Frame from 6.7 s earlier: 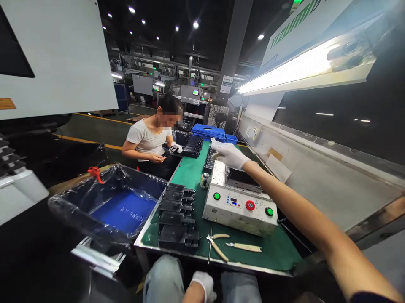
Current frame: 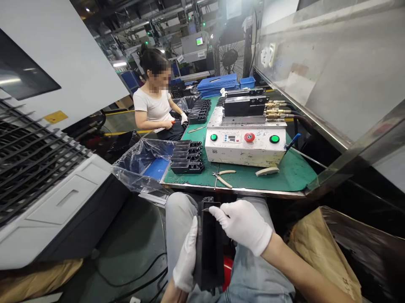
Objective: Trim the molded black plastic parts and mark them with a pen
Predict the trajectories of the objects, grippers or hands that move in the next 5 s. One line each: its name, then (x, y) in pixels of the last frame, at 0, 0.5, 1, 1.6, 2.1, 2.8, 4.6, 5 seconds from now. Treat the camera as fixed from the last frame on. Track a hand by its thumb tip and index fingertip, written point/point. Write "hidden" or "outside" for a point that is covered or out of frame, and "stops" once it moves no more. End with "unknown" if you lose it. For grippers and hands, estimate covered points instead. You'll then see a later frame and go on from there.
black molded plastic housing: hidden hidden (205, 223) (231, 173) stops
black molded plastic housing: (187, 167) (187, 167) (187, 167) (187, 167) (189, 165) (164, 194) (188, 214) (205, 231)
cream-handled trimming knife: (212, 211) (206, 235) (207, 246) (220, 261) (236, 241) (192, 218) (216, 235) (222, 221)
right hand: (211, 208)/(224, 221) (207, 232)/(222, 247) (209, 243)/(222, 254) (222, 253)/(231, 272) (234, 235)/(232, 252) (193, 220)/(189, 218) (214, 233)/(225, 241) (222, 220)/(232, 229)

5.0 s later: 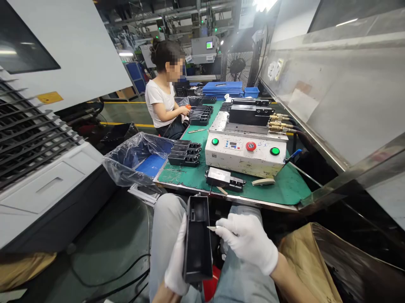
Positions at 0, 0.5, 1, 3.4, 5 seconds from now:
black molded plastic housing: (198, 238) hidden hidden (191, 232) (192, 229)
cream-handled trimming knife: (216, 229) (225, 206) (205, 221) (195, 224) (265, 196)
right hand: (217, 228)/(226, 238) (226, 206)/(227, 221) (206, 218)/(203, 234) (192, 222)/(207, 237) (288, 157)/(299, 156)

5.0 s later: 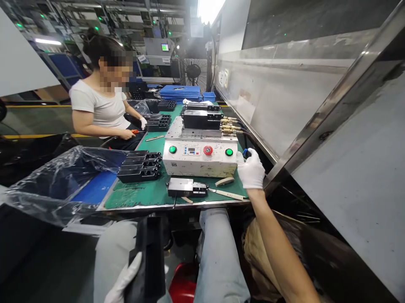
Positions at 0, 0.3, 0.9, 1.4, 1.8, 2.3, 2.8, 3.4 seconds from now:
black molded plastic housing: (149, 259) (156, 272) (158, 287) (164, 286) (164, 293) (157, 298) (153, 291) (139, 242)
blue marker pen: (246, 154) (236, 166) (123, 240) (103, 247) (89, 277) (95, 299) outside outside
left hand: (148, 256)/(149, 248) (163, 264)/(154, 246) (161, 288)/(160, 254) (162, 300)/(166, 261) (164, 299)/(165, 255) (164, 292)/(163, 252) (158, 274)/(159, 249) (140, 228)/(142, 223)
right hand: (238, 155)/(247, 153) (236, 154)/(233, 163) (177, 206)/(181, 219) (163, 209)/(168, 222) (157, 231)/(160, 246) (159, 246)/(159, 263) (161, 260)/(155, 272) outside

